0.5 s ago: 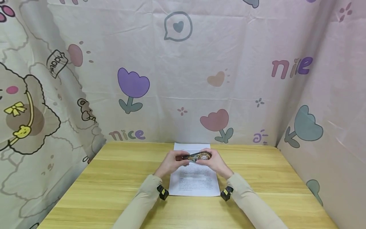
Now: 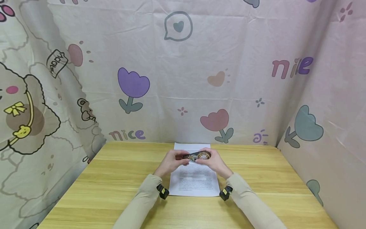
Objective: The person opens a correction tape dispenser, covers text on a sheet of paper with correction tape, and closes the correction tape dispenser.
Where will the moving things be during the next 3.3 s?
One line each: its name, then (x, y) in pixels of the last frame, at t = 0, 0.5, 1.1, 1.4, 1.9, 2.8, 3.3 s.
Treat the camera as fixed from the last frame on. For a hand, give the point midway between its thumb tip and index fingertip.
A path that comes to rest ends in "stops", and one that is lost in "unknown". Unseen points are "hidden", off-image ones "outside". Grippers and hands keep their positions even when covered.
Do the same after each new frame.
black and yellow correction tape dispenser: (200, 156) (199, 158) (192, 163) (189, 163) (176, 160) (152, 164) (141, 167)
small dark correction tape cap: (182, 156) (184, 157) (187, 149) (187, 147) (179, 147) (155, 152) (144, 156)
left hand: (187, 160) (187, 160) (185, 150) (186, 149) (175, 146) (153, 155) (141, 158)
right hand: (193, 158) (192, 160) (188, 162) (186, 162) (191, 161) (199, 161) (201, 161)

